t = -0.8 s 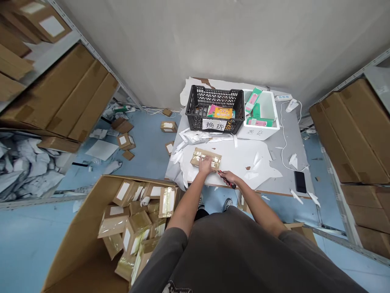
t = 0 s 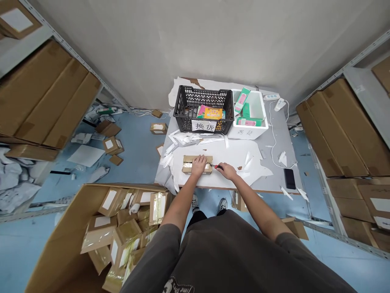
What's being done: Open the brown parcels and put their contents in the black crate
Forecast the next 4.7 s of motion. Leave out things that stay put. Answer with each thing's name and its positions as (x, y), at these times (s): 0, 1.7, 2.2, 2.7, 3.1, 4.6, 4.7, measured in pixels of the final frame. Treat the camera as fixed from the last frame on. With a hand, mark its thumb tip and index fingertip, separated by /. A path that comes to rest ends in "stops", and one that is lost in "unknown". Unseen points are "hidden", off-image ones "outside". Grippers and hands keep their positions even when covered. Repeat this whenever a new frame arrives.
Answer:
small taped brown cardboard parcel: (197, 164) (205, 166) (205, 166) (198, 168) (199, 167) stops
red and black utility knife: (219, 168) hidden (219, 172) (215, 169) (209, 164) (212, 176) (213, 176)
left hand: (205, 163)/(208, 159) (204, 173)/(197, 162) unknown

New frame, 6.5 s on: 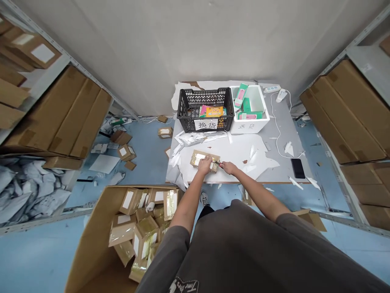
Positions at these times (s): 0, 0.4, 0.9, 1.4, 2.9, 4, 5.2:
red and black utility knife: (222, 165) (223, 167) (223, 163) (222, 168) (229, 162) (225, 159) (217, 152)
left hand: (211, 172)/(213, 163) (211, 172)/(213, 163) (210, 172)/(213, 163) (210, 172)/(212, 164) (210, 160)/(213, 154) (211, 161)/(214, 157) (206, 170)/(203, 163)
right hand: (221, 164)/(222, 167) (221, 165)/(222, 166) (220, 163)/(221, 163) (219, 165)/(221, 168) (226, 162)/(227, 161) (223, 160)/(224, 160) (213, 153)/(216, 153)

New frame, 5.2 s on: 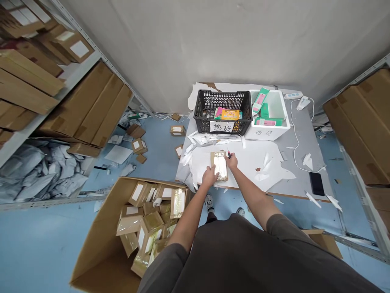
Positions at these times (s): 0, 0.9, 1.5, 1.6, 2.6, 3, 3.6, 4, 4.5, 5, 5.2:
red and black utility knife: (230, 155) (242, 167) (236, 165) (237, 164) (243, 176) (246, 172) (241, 167) stops
left hand: (216, 173)/(214, 165) (225, 174)/(224, 164) (221, 172)/(225, 164) (221, 172)/(224, 164) (224, 174)/(224, 161) (224, 166)/(227, 158) (224, 164)/(225, 160) stops
right hand: (225, 156)/(228, 156) (235, 163)/(239, 164) (235, 166)/(235, 166) (235, 166)/(236, 167) (235, 173)/(239, 176) (243, 166)/(244, 172) (236, 168)/(237, 167) stops

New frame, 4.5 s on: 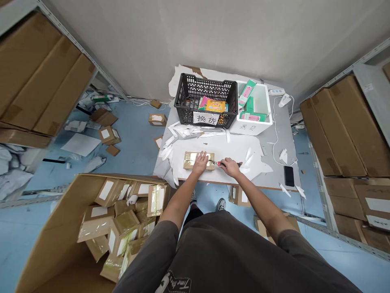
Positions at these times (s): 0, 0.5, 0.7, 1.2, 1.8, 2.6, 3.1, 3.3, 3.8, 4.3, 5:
red and black utility knife: (224, 164) (223, 163) (224, 164) (224, 163) (225, 163) (229, 163) (225, 163) (221, 163) (221, 161) (231, 163) (240, 171)
right hand: (219, 165)/(221, 163) (220, 165)/(221, 164) (219, 165)/(220, 163) (218, 163)/(219, 162) (220, 164)/(221, 163) (225, 164)/(226, 163) (220, 165)/(221, 164) (217, 164)/(218, 163) (217, 162)/(218, 161) (227, 164)/(228, 163) (230, 166)/(230, 164)

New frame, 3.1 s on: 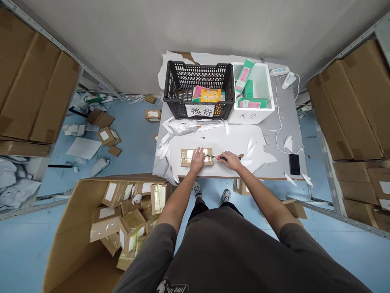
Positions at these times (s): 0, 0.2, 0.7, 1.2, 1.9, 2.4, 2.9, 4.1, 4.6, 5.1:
red and black utility knife: (224, 158) (220, 158) (220, 155) (230, 157) (242, 163) stops
left hand: (205, 155)/(205, 150) (205, 155)/(205, 150) (205, 155)/(206, 153) (205, 156)/(206, 155) (205, 158)/(202, 152) (193, 167)/(188, 158) (192, 168)/(196, 164) (197, 175)/(197, 174) (191, 175)/(191, 175) (192, 176)/(192, 177)
right hand: (219, 160)/(220, 158) (216, 159)/(217, 157) (216, 157)/(217, 156) (226, 158)/(227, 157) (230, 160)/(230, 158) (200, 157)/(200, 150) (208, 159)/(209, 149) (199, 147)/(192, 136) (190, 162)/(190, 160) unknown

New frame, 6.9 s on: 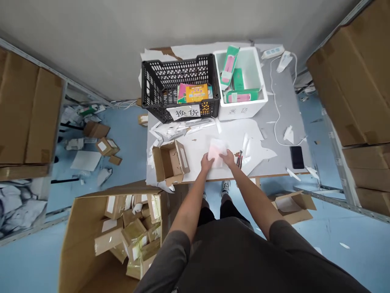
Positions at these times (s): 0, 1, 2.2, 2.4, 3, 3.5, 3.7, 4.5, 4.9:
small orange product packet: (216, 153) (216, 156) (221, 153) (220, 154) (221, 154) (222, 152) (220, 150) (193, 143) (197, 148)
translucent plastic wrapping: (216, 151) (217, 153) (223, 150) (223, 150) (246, 145) stops
left hand: (214, 159)/(210, 153) (198, 161)/(196, 154) (201, 174)/(196, 166) (200, 174)/(196, 166) (202, 167)/(199, 163) (219, 157)/(218, 156) (218, 155)/(218, 153) (186, 155)/(179, 135) (188, 163)/(184, 136)
right hand: (220, 155)/(222, 152) (215, 165)/(216, 157) (225, 155)/(229, 150) (219, 158)/(223, 151) (245, 153)/(246, 152) (225, 157)/(226, 153) (224, 156)/(226, 150) (202, 163)/(199, 145) (203, 164)/(216, 136)

